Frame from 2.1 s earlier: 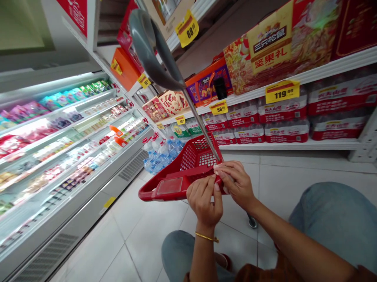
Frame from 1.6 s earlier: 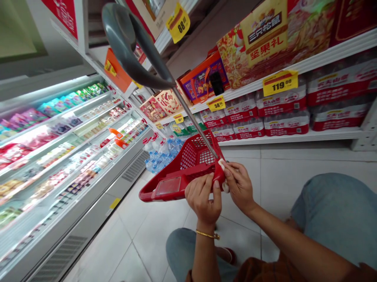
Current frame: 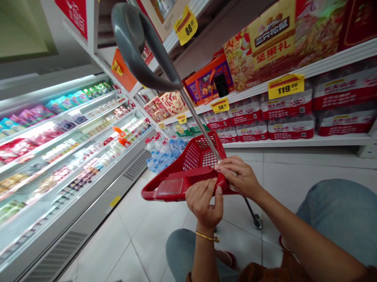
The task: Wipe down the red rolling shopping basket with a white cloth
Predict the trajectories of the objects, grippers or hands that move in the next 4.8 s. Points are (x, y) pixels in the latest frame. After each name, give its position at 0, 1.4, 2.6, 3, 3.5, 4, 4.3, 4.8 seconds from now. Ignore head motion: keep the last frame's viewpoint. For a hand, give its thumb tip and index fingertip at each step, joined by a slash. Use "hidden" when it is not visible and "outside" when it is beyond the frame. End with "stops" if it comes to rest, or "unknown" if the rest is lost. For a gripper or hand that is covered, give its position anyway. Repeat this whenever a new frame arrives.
red rolling shopping basket: (194, 164) (196, 163) (190, 166) (187, 167) (187, 163) (188, 163) stops
white cloth: (225, 174) (208, 171) (218, 175) (218, 177) (216, 177) (224, 182) (215, 169) (228, 182)
left hand: (217, 188)/(219, 181) (212, 187)/(215, 180) (215, 185)/(216, 179) (209, 188)/(210, 177) (210, 185)/(214, 179) stops
right hand: (221, 169)/(216, 169) (213, 177)/(207, 173) (224, 178)/(215, 170) (223, 182)/(217, 176) (221, 179)/(213, 170) (227, 180)/(220, 170) (219, 177)/(210, 170) (229, 177)/(222, 167)

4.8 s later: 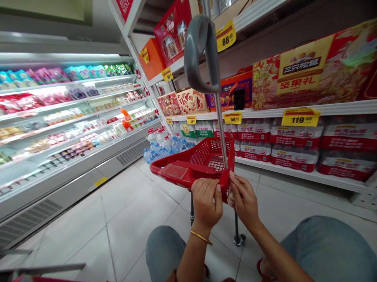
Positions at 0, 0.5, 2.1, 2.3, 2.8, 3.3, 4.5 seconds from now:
red rolling shopping basket: (201, 161) (201, 160) (197, 165) (196, 164) (198, 164) (202, 163) (223, 168)
white cloth: (232, 190) (228, 179) (222, 188) (223, 188) (220, 184) (226, 189) (214, 165)
left hand: (217, 187)/(221, 183) (235, 197)/(221, 175) (225, 196)/(220, 183) (225, 195)/(220, 184) (222, 199)/(214, 183) (218, 187)/(216, 185) (181, 146)/(199, 137)
right hand: (233, 186)/(229, 175) (236, 176)/(228, 166) (223, 173)/(223, 174) (223, 178)/(225, 181) (226, 197)/(219, 183) (229, 192)/(224, 186) (214, 169)/(214, 155)

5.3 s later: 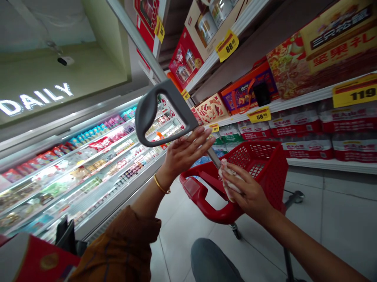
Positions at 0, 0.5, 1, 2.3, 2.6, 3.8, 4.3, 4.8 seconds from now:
red rolling shopping basket: (247, 170) (249, 171) (250, 172) (249, 175) (249, 175) (240, 171) (238, 173) (239, 175)
white cloth: (229, 177) (237, 190) (227, 173) (239, 192) (244, 191) (241, 191) (237, 194) (243, 193)
left hand: (205, 150)/(215, 139) (214, 163)/(222, 155) (214, 167)/(224, 160) (226, 179)/(236, 174) (237, 191)/(242, 182) (235, 200)/(238, 184) (229, 198)/(229, 186) (227, 202)/(227, 192)
right hand: (229, 185)/(222, 170) (237, 191)/(231, 181) (225, 178)/(227, 160) (243, 193)/(233, 183) (246, 200)/(236, 191) (238, 188)/(230, 185) (236, 190)/(227, 188) (238, 189)/(231, 187)

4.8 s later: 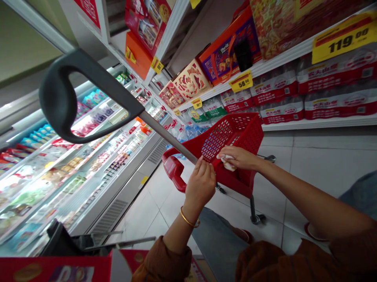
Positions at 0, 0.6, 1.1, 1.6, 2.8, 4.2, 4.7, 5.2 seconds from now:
red rolling shopping basket: (223, 146) (225, 149) (229, 148) (230, 147) (231, 146) (233, 146) (236, 140) (236, 143)
white cloth: (227, 162) (224, 170) (221, 174) (236, 168) (238, 166) (249, 151) (238, 161) (235, 172)
left hand: (213, 174)/(212, 164) (211, 179)/(211, 167) (217, 177)/(215, 167) (215, 178)/(217, 167) (219, 176)/(219, 167) (225, 169)/(227, 158) (230, 172)/(233, 160) (227, 179)/(230, 171)
right hand: (223, 159)/(217, 159) (223, 168)/(215, 166) (222, 173)/(213, 168) (236, 165)/(229, 162) (238, 165)/(229, 161) (249, 148)/(243, 145) (238, 163)/(235, 153) (237, 180)/(232, 170)

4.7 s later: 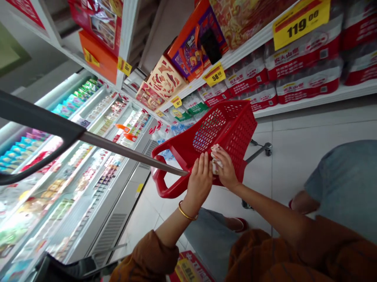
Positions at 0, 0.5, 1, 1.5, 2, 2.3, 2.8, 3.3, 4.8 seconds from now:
red rolling shopping basket: (212, 139) (214, 141) (217, 139) (221, 139) (221, 140) (222, 140) (222, 140) (222, 137) (216, 139)
white cloth: (216, 161) (218, 170) (216, 163) (224, 166) (220, 163) (225, 166) (227, 167) (226, 166) (237, 170)
left hand: (210, 173)/(211, 160) (209, 179)/(213, 170) (207, 175)/(212, 169) (212, 174)/(217, 167) (216, 174)/(219, 167) (216, 174)/(219, 167) (220, 174)/(221, 166) (222, 167)/(226, 156) (227, 169)/(230, 159)
right hand: (217, 162)/(212, 153) (221, 177)/(214, 169) (220, 170)/(212, 162) (228, 174)/(221, 167) (224, 173)/(220, 162) (228, 174)/(221, 166) (232, 173)/(225, 164) (232, 173)/(225, 164) (239, 176)/(236, 167)

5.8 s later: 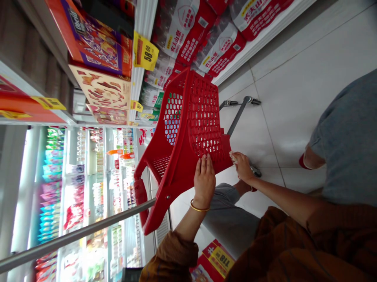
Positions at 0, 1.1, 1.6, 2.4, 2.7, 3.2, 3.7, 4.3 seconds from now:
red rolling shopping basket: (186, 143) (186, 142) (186, 140) (186, 138) (186, 138) (186, 137) stops
white cloth: (233, 157) (217, 155) (213, 151) (212, 152) (200, 150) (194, 152) (177, 150) (202, 150)
left hand: (210, 171)/(211, 158) (206, 168)/(204, 154) (206, 169)/(201, 154) (200, 169)/(194, 154) (197, 168)/(192, 153) (192, 165)/(180, 151) (186, 168)/(179, 153) (188, 166)/(179, 152)
right hand: (235, 162)/(229, 155) (221, 159)/(214, 151) (214, 155)/(208, 146) (213, 155)/(209, 146) (201, 154)/(196, 144) (199, 159)/(190, 150) (183, 158)/(172, 148) (202, 154)/(197, 147)

